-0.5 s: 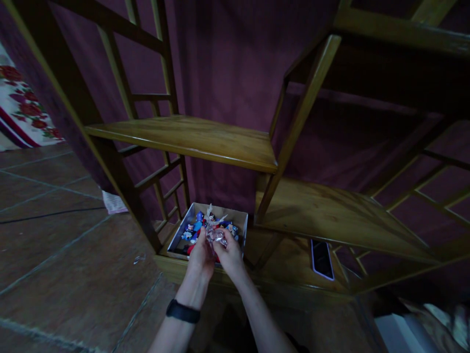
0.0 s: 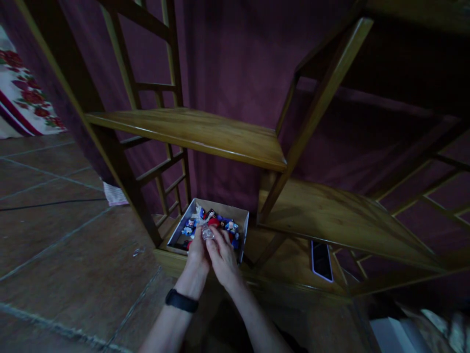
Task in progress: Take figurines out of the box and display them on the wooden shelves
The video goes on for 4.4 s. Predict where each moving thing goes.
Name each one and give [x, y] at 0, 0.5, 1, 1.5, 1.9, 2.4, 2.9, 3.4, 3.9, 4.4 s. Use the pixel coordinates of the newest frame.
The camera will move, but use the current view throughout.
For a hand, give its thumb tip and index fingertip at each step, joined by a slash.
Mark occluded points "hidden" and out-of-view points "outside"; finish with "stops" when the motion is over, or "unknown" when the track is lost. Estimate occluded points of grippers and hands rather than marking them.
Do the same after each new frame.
small figurine in clear plastic wrap: [206, 227] [212, 229] [218, 226] [219, 226] [215, 225] [219, 222] [216, 224] [213, 224] [211, 222] [215, 219]
right hand: [211, 242]/[210, 227] [221, 235]/[217, 226] [230, 229]/[223, 225] [232, 228]/[225, 224] [226, 228]/[221, 224] [231, 226]/[224, 223] unknown

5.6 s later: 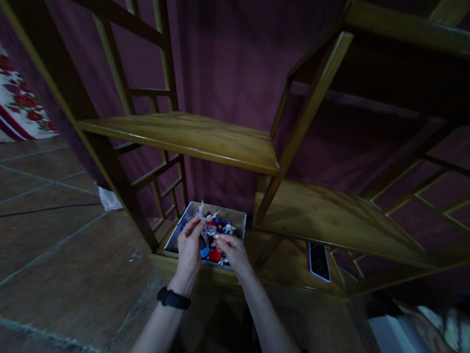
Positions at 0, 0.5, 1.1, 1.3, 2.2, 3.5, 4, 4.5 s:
small figurine in clear plastic wrap: [208, 227] [208, 229] [210, 227] [212, 228] [210, 224] [214, 222] stops
left hand: [206, 224]/[202, 216] [205, 223]/[202, 216] [208, 223]/[205, 215] [211, 224]/[207, 215] [206, 224]/[204, 220] [219, 239]/[216, 234] [215, 242]/[217, 231] [216, 236]/[216, 229]

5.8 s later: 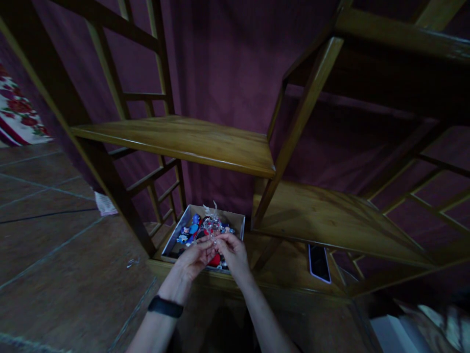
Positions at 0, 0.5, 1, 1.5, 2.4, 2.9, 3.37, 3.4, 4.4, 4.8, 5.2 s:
left hand: [216, 243]/[215, 237] [213, 240]/[212, 236] [212, 234]/[207, 233] [216, 236]/[210, 234] [212, 237]/[208, 234] [211, 236]/[208, 234] [208, 236]/[207, 235] [207, 236]/[207, 235] [210, 242]/[211, 238] [204, 237]/[206, 235] [209, 237]/[207, 235]
right hand: [219, 241]/[215, 243] [220, 239]/[217, 239] [229, 232]/[221, 236] [223, 236]/[219, 237] [224, 238]/[220, 236] [223, 239]/[220, 236] [223, 240]/[220, 237] [223, 240]/[220, 237] [225, 238]/[221, 236] [220, 242]/[216, 236] [213, 247]/[210, 239]

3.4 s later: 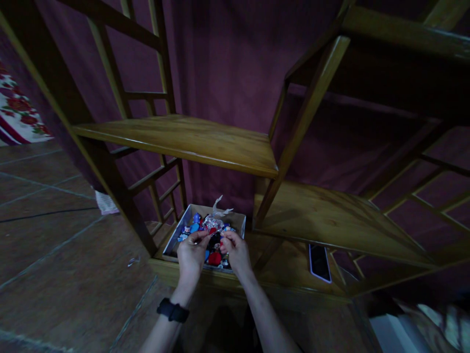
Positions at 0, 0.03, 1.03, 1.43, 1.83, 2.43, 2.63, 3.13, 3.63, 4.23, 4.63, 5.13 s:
right hand: [225, 239]/[221, 236] [225, 239]/[221, 236] [226, 237]/[222, 235] [221, 241]/[217, 235] [215, 247]/[212, 238] [218, 238]/[211, 241] [222, 236]/[213, 240] [226, 235]/[218, 240] [226, 236]/[219, 237] [227, 237]/[221, 241] [228, 237]/[222, 240] [228, 237]/[223, 238]

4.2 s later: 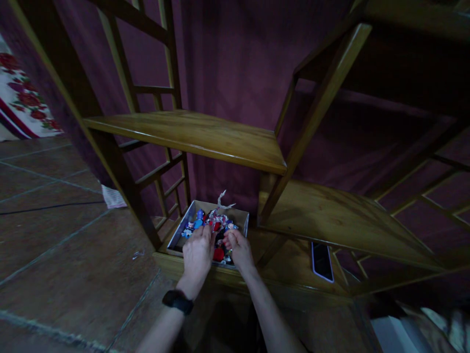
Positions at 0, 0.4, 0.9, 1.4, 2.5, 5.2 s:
left hand: [215, 234]/[211, 233] [215, 236]/[213, 232] [212, 239]/[215, 225] [214, 238]/[216, 225] unknown

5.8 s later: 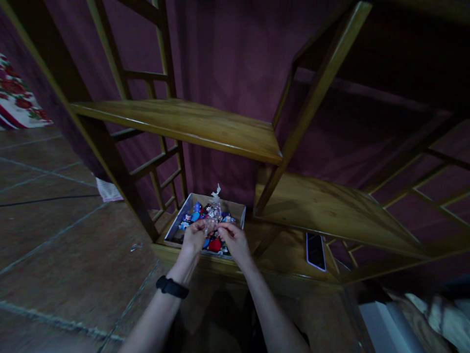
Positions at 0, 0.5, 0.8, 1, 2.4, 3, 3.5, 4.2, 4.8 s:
left hand: [216, 224]/[213, 225] [218, 227]/[218, 223] [218, 227]/[218, 223] [219, 228]/[218, 224] [216, 224]/[212, 224] [217, 226]/[216, 225] [216, 222]/[212, 219] [211, 221]/[207, 218] [217, 226]/[213, 226]
right hand: [221, 229]/[216, 227] [220, 229]/[215, 232] [223, 226]/[219, 232] [231, 222]/[228, 222] [230, 223]/[226, 220] [232, 226]/[229, 222] [230, 225]/[227, 222] [229, 226]/[226, 222] [226, 227]/[224, 223]

